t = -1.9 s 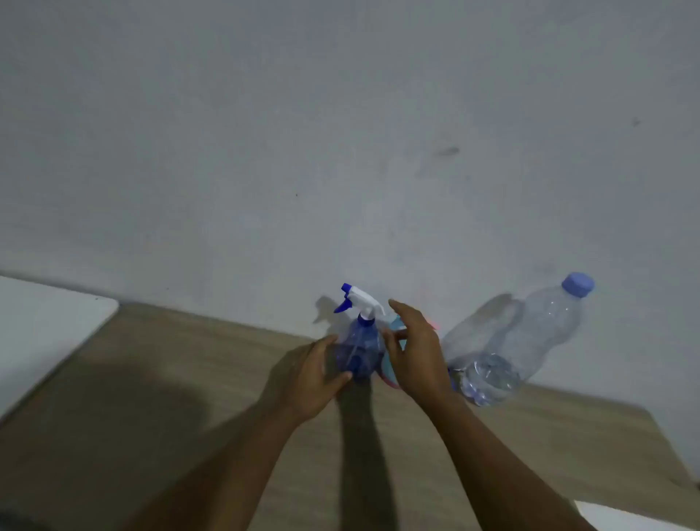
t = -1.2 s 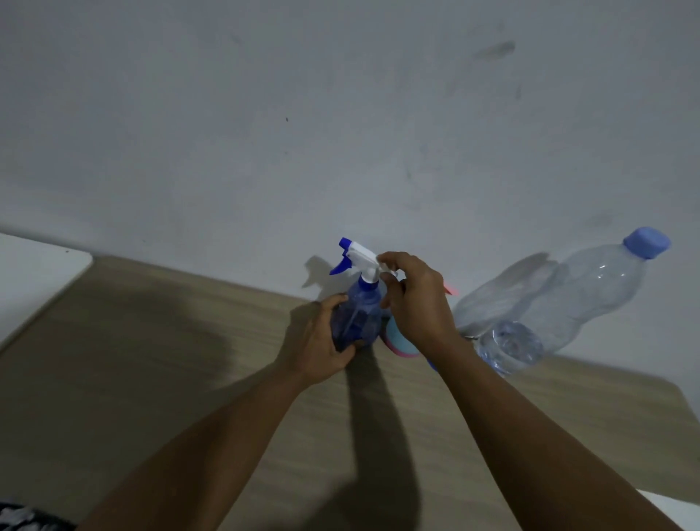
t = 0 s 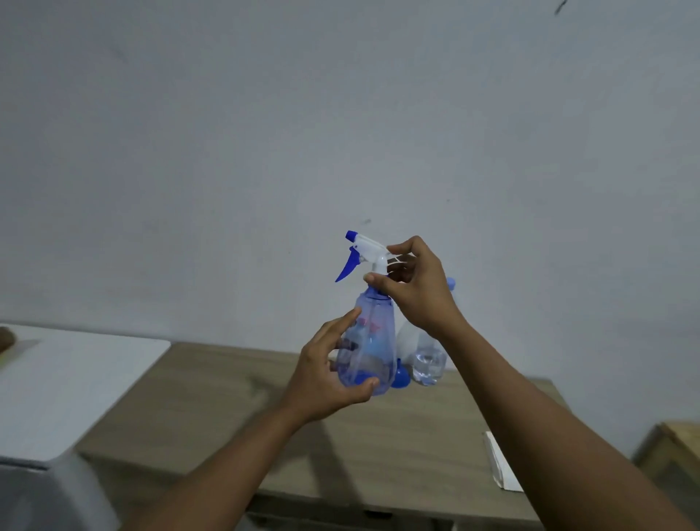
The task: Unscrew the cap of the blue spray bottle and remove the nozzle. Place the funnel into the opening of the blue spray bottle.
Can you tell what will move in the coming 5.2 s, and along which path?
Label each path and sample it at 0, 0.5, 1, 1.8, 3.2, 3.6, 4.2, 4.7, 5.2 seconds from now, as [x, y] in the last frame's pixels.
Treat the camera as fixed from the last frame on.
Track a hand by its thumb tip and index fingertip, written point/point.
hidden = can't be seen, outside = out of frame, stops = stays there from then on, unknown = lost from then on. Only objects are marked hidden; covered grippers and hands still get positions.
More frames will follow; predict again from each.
translucent blue spray bottle body: [369, 345] [379, 345] [376, 341] [361, 330] [349, 352] [349, 389] [350, 416] [351, 419] [351, 412]
white and blue spray nozzle: [369, 250] [377, 244] [374, 243] [360, 236] [443, 186] [416, 346] [392, 404] [389, 408] [391, 410]
left hand: [378, 377]/[357, 310] [389, 380]/[366, 308] [385, 374]/[363, 305] [370, 360]/[348, 295] [355, 388]/[338, 331] [357, 418]/[341, 369] [354, 445]/[339, 394] [356, 445]/[339, 400] [358, 432]/[340, 397]
right hand: [365, 276]/[389, 256] [381, 271]/[397, 248] [380, 272]/[394, 247] [360, 266]/[379, 237] [445, 211]/[464, 195] [422, 361]/[428, 346] [399, 415]/[402, 402] [397, 415]/[400, 404] [405, 396]/[413, 387]

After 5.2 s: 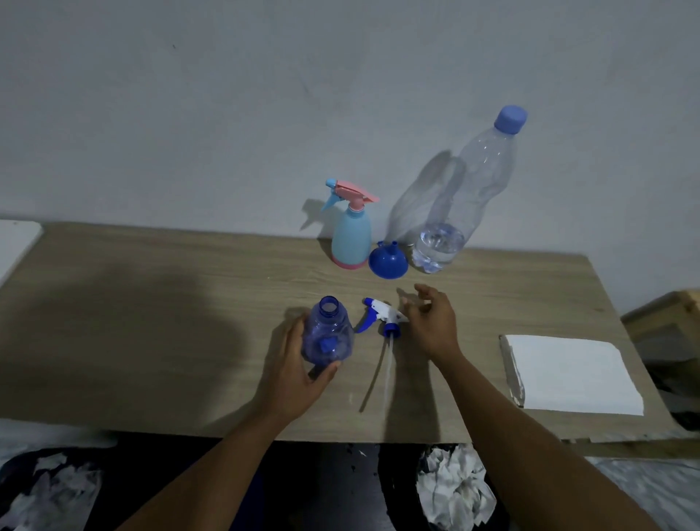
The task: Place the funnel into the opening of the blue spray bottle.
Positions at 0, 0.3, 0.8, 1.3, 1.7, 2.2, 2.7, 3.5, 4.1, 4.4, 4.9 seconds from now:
translucent blue spray bottle body: [328, 333] [324, 327] [326, 330] [325, 328] [324, 330] [321, 345] [320, 349] [321, 351] [320, 346] stops
blue funnel: [388, 261] [386, 259] [384, 260] [393, 278] [390, 283] [372, 281] [337, 290] [319, 306] stops
left hand: [340, 362]/[311, 314] [335, 356]/[301, 309] [336, 358]/[304, 309] [334, 360]/[304, 312] [330, 367]/[301, 316] [327, 378]/[296, 325] [329, 373]/[297, 322] [327, 376]/[295, 325] [408, 427]/[383, 377] [479, 257]/[441, 214] [482, 209]/[453, 179]
right hand: [405, 301]/[416, 286] [380, 278]/[384, 256] [372, 272]/[391, 251] [377, 290]/[400, 266] [382, 289]/[393, 274] [363, 280]/[381, 246] [308, 320]/[331, 247] [307, 324]/[338, 254] [489, 275]/[497, 257] [527, 180]/[541, 155] [527, 174]/[521, 157]

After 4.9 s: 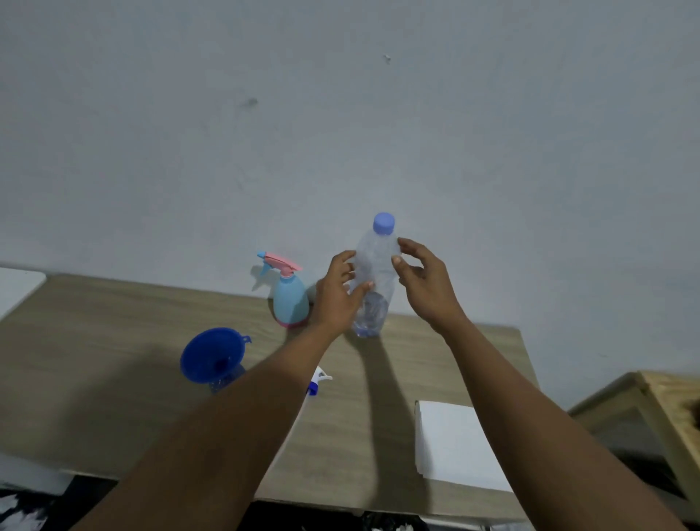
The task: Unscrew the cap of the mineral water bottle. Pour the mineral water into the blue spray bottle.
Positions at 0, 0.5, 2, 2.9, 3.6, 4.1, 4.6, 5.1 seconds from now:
translucent blue spray bottle body: [226, 384] [226, 384] [226, 384] [226, 384] [226, 384] [226, 384] [226, 384] [234, 400]
clear plastic water bottle: [375, 278] [368, 368] [346, 422] [348, 422] [350, 415] [352, 414] [354, 418] [311, 410]
light blue bottle cap: [384, 222] [374, 293] [354, 368] [356, 362] [409, 401] [389, 455] stops
left hand: [373, 282]/[353, 255] [365, 377]/[341, 334] [341, 438]/[322, 381] [342, 442]/[324, 379] [340, 437]/[322, 373] [340, 437]/[323, 375] [300, 439]/[277, 380] [218, 389]/[183, 348]
right hand: [396, 256]/[399, 242] [396, 344]/[395, 317] [338, 380]/[360, 363] [342, 378]/[361, 349] [409, 401]/[409, 394] [399, 447]/[392, 431] [332, 443]/[387, 365] [285, 411]/[325, 335]

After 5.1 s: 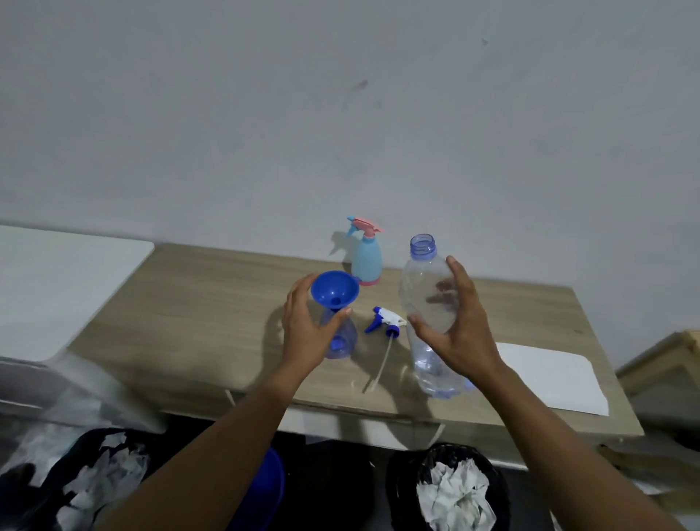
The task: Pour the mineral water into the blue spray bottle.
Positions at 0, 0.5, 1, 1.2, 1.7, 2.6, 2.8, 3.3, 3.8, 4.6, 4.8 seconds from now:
clear plastic water bottle: [433, 316] [428, 347] [429, 337] [433, 326] [436, 314] [431, 316] [447, 303] [467, 299] [471, 292] stops
left hand: [349, 310]/[320, 279] [345, 307]/[323, 276] [342, 302]/[319, 269] [342, 301]/[319, 268] [344, 301]/[322, 268] [344, 302]/[324, 267] [344, 303]/[324, 268] [344, 312]/[326, 274] [333, 332]/[312, 292] [331, 335]/[325, 309] [333, 337]/[325, 311]
right hand: [411, 319]/[447, 258] [397, 339]/[406, 271] [399, 333]/[387, 267] [404, 324]/[383, 263] [407, 310]/[376, 256] [398, 313]/[384, 249] [423, 295]/[448, 236] [449, 301]/[502, 255] [414, 301]/[438, 281] [329, 311]/[344, 261] [331, 306]/[351, 262]

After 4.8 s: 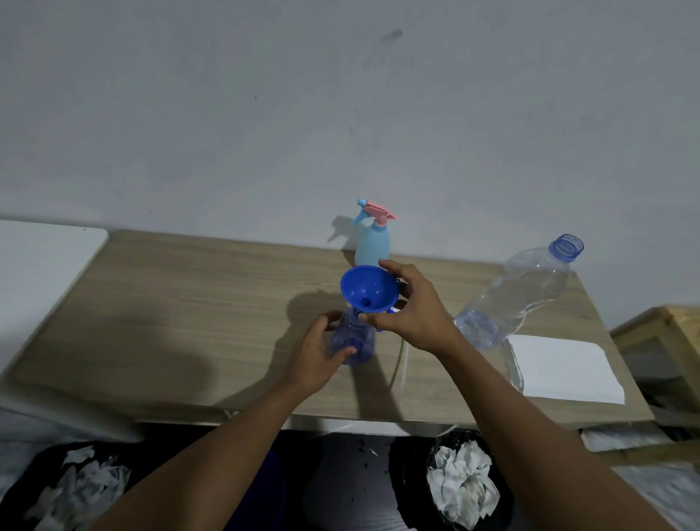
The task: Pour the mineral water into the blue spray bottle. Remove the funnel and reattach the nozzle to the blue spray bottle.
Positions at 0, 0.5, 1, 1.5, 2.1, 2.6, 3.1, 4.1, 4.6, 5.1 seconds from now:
translucent blue spray bottle body: [353, 338] [345, 330] [313, 332] [312, 332] [317, 330] [329, 320] [347, 320] [376, 328] [377, 325] [380, 312]
white and blue spray nozzle: [402, 316] [402, 316] [402, 316] [402, 313] [408, 294] [411, 184] [416, 145] [385, 215] [382, 208] [389, 180]
blue funnel: [369, 289] [427, 294] [364, 354] [367, 363] stops
left hand: [355, 346]/[342, 316] [349, 346]/[338, 309] [319, 346]/[302, 312] [319, 346]/[301, 312] [323, 352]/[306, 311] [335, 341]/[320, 295] [352, 339]/[336, 283] [375, 332]/[360, 267] [377, 326]/[363, 260] [380, 316]/[367, 248]
right hand: [362, 318]/[380, 263] [413, 307]/[444, 274] [363, 376]/[366, 333] [406, 320]/[421, 305] [408, 306]/[419, 288] [403, 210]/[425, 181] [409, 187]/[438, 144] [393, 253]/[409, 215] [398, 243]/[396, 209] [397, 232]/[398, 203]

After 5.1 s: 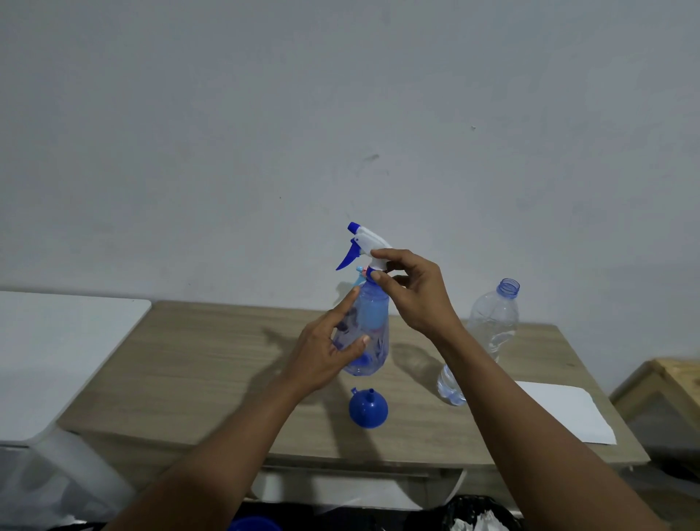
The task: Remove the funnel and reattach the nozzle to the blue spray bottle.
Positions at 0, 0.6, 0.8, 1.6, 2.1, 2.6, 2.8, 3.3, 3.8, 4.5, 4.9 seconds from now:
translucent blue spray bottle body: [365, 330] [369, 330] [369, 327] [369, 320] [368, 319] [369, 321] [369, 319] [367, 316] [365, 324] [385, 389] [407, 411]
white and blue spray nozzle: [367, 241] [373, 239] [373, 237] [372, 230] [371, 229] [369, 232] [369, 231] [367, 229] [370, 245] [392, 315] [372, 339]
left hand: [367, 337]/[355, 285] [374, 334]/[357, 282] [373, 331]/[358, 279] [374, 325]/[357, 274] [374, 322]/[355, 270] [377, 326]/[355, 275] [375, 325]/[356, 275] [372, 325]/[353, 272] [369, 334]/[351, 284] [307, 413]/[280, 381] [310, 420]/[282, 385]
right hand: [374, 273]/[373, 253] [383, 268]/[379, 253] [377, 269]/[379, 250] [377, 263]/[379, 243] [379, 263]/[377, 243] [377, 262]/[376, 245] [376, 264]/[376, 244] [369, 264]/[372, 238] [371, 259]/[384, 238] [387, 309]/[373, 318] [373, 327]/[365, 355]

